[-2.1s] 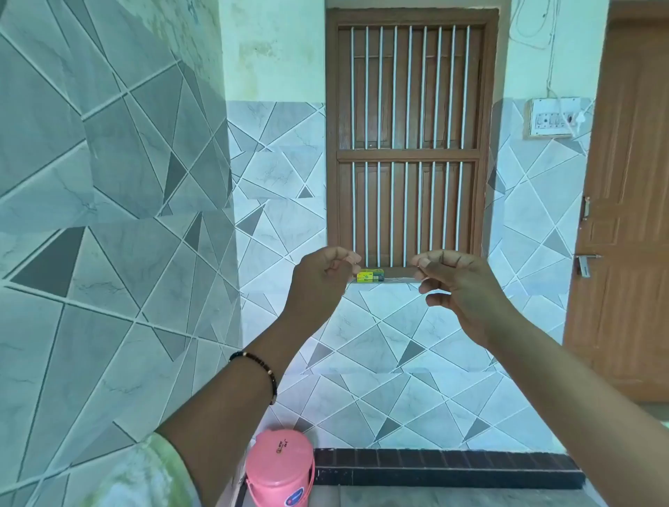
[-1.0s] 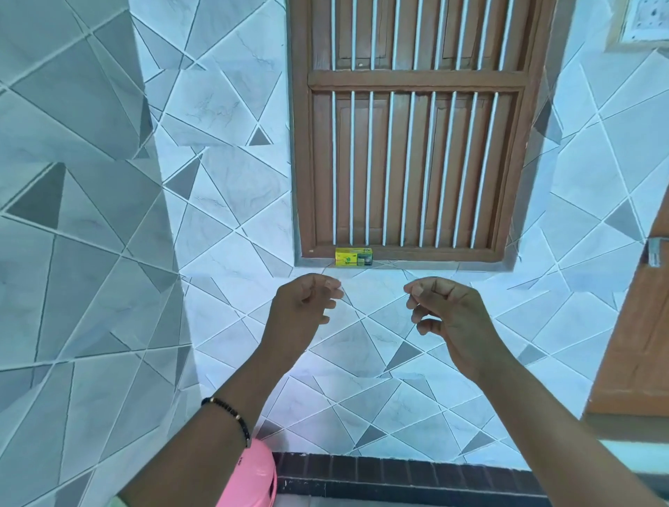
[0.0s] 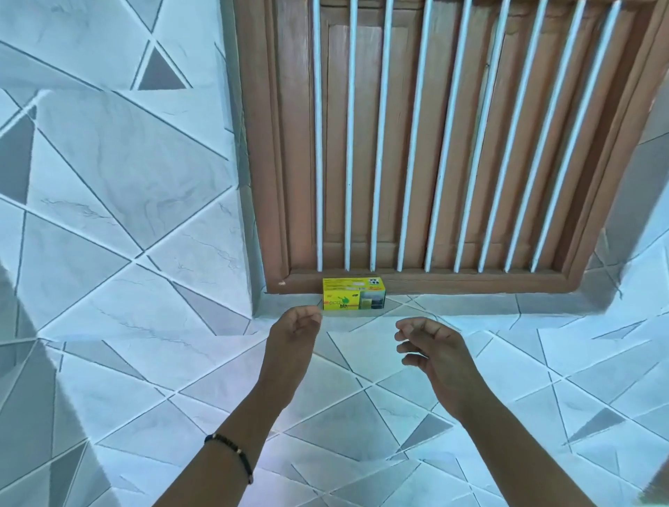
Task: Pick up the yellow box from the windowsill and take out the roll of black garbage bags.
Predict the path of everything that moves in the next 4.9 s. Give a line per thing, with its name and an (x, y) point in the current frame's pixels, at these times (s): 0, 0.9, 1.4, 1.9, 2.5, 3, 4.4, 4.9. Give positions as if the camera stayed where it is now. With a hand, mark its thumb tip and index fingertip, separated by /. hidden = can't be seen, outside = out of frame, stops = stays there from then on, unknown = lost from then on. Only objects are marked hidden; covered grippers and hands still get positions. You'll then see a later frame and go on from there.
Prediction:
yellow cardboard box: (353, 294) (358, 296) (336, 399) (321, 489) (325, 484) (342, 465) (319, 289) (326, 291)
left hand: (318, 319)/(325, 314) (343, 300)/(330, 284) (318, 407)/(302, 382) (295, 491)/(289, 464) (299, 488)/(290, 462) (321, 468)/(302, 436) (314, 279)/(287, 282) (327, 284)/(284, 279)
right hand: (404, 329)/(395, 329) (391, 299)/(384, 297) (378, 408)/(379, 406) (383, 498)/(381, 485) (408, 496)/(389, 482) outside/(399, 467) (463, 379)/(458, 370) (454, 382)/(447, 372)

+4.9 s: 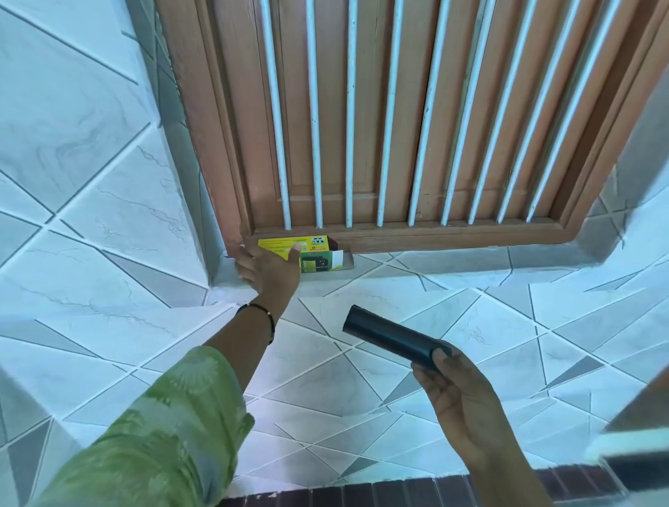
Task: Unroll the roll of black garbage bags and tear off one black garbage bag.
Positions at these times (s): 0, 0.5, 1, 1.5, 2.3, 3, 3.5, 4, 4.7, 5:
roll of black garbage bags: (397, 338) (358, 380) (358, 432) (401, 498) (470, 495) (427, 495) (448, 491) (443, 494) (443, 492) (455, 486)
single black garbage bag: hidden hidden hidden (349, 483) (351, 492) outside (320, 491) (306, 503) outside outside
left hand: (296, 245)/(245, 241) (346, 383)/(350, 374) (328, 437)/(341, 455) (319, 458)/(328, 475) (256, 474)/(262, 477) (349, 501)/outside outside/(308, 479) outside/(288, 426) (317, 461)/(315, 477) (283, 466)/(283, 491)
right hand: (437, 356)/(430, 343) (380, 385)/(382, 365) (367, 431)/(360, 428) (384, 468)/(368, 462) (442, 483)/(426, 457) (389, 474)/(388, 464) (422, 460)/(402, 445) (416, 454)/(402, 441) (419, 483)/(392, 456) (435, 482)/(408, 448)

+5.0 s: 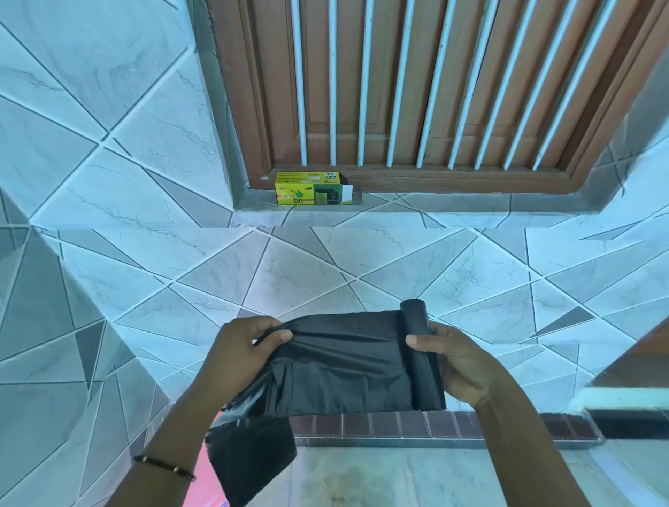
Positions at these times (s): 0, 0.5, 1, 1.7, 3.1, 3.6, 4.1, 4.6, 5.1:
roll of black garbage bags: (422, 354) (422, 362) (398, 366) (393, 351) (405, 343) (412, 343) (408, 335) (403, 340) (381, 340)
single black garbage bag: (293, 382) (291, 375) (320, 410) (353, 411) (350, 373) (353, 382) (328, 395) (312, 417) (301, 422)
left hand: (290, 331)/(289, 344) (255, 337)/(252, 352) (347, 333)/(347, 363) (338, 316)/(345, 328) (351, 327)/(352, 329) (353, 302)/(354, 316) (354, 345)/(354, 348) (367, 350)/(353, 355) (357, 357)/(346, 355)
right hand: (406, 347)/(389, 331) (413, 354)/(391, 336) (365, 344)/(362, 337) (364, 321)/(374, 320) (369, 322)/(373, 312) (377, 320)/(381, 312) (368, 321)/(375, 307) (368, 355)/(368, 321) (363, 353)/(358, 330)

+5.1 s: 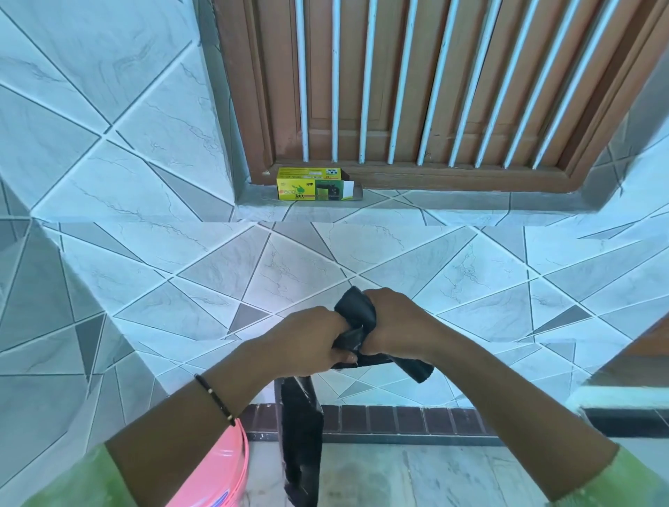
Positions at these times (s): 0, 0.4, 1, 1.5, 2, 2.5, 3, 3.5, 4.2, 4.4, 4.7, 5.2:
roll of black garbage bags: (380, 333) (375, 322) (393, 327) (399, 340) (403, 327) (391, 336) (410, 323) (432, 324) (388, 333) (384, 335) (396, 335) (389, 328)
single black garbage bag: (301, 413) (299, 388) (319, 396) (330, 418) (323, 412) (294, 404) (316, 373) (297, 372) (332, 395) (335, 391) (330, 365) (319, 365)
left hand: (357, 350)/(346, 347) (353, 330)/(344, 328) (360, 342)/(353, 349) (369, 359)/(360, 369) (363, 339)/(360, 339) (361, 360)/(350, 358) (362, 321)/(342, 338) (333, 326)/(320, 331) (338, 325)/(359, 343) (345, 341)/(359, 356) (318, 313)/(348, 324) (322, 286)/(330, 289)
right hand: (363, 346)/(358, 324) (362, 332)/(360, 311) (365, 349)/(353, 323) (368, 360)/(353, 346) (367, 338)/(361, 319) (368, 356)/(359, 334) (368, 324)/(364, 316) (394, 335)/(390, 325) (357, 308)/(366, 316) (348, 310)/(364, 323) (364, 305)/(367, 315) (354, 326)/(361, 310)

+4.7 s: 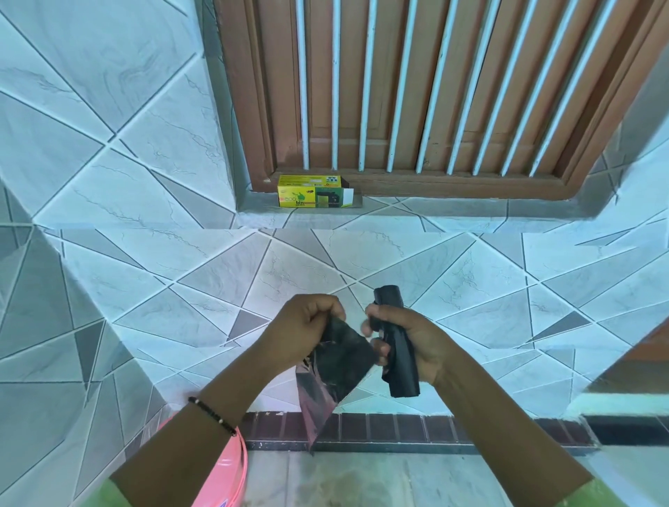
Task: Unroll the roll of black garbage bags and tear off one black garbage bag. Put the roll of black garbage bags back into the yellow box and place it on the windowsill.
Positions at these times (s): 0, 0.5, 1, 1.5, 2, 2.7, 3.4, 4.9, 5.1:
yellow cardboard box: (310, 191) (310, 191) (310, 191) (310, 191) (310, 191) (310, 191) (313, 190) (324, 246) (319, 247)
roll of black garbage bags: (396, 341) (390, 334) (371, 303) (348, 305) (335, 298) (327, 285) (386, 216) (371, 244) (361, 241)
single black garbage bag: (331, 371) (320, 372) (323, 391) (307, 390) (269, 376) (284, 358) (273, 287) (285, 317) (281, 321)
left hand: (319, 320)/(349, 330) (323, 293)/(331, 296) (374, 354)/(357, 305) (315, 302)/(323, 303) (317, 323)/(319, 291) (303, 274)/(313, 272) (304, 200)/(298, 173) (315, 260)/(311, 226) (312, 264)/(306, 232)
right hand: (364, 311)/(368, 322) (355, 332)/(361, 316) (368, 263)/(356, 278) (349, 298)/(346, 289) (359, 288)/(362, 281) (348, 280)/(345, 273) (402, 212)/(398, 212) (373, 254)/(389, 229) (371, 246)/(372, 243)

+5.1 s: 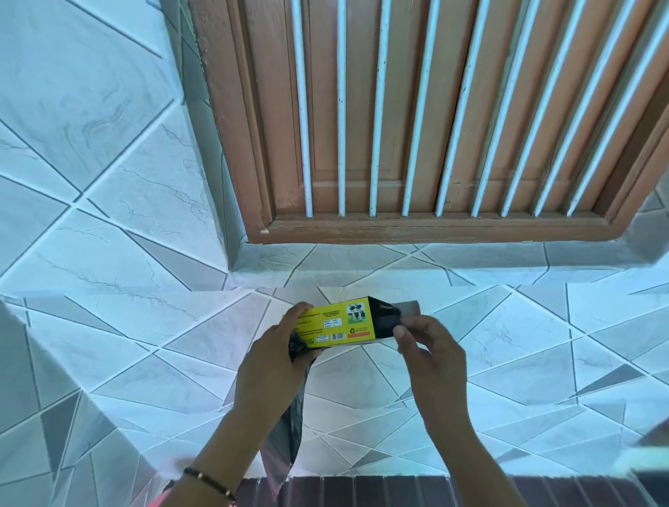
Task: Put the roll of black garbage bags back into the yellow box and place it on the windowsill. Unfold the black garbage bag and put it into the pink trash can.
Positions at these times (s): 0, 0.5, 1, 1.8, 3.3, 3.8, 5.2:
yellow cardboard box: (329, 324) (336, 338) (352, 329) (353, 262) (345, 243) stops
single black garbage bag: (284, 429) (283, 439) (296, 434) (313, 374) (332, 368) outside outside
left hand: (322, 344)/(312, 303) (326, 356)/(319, 313) (342, 347)/(335, 304) (339, 273)/(312, 238) (306, 317)/(297, 303) (306, 440)/(321, 460) outside
right hand: (397, 325)/(398, 322) (390, 333)/(390, 316) (403, 319)/(397, 291) (380, 278)/(386, 242) (353, 364)/(344, 357) outside outside

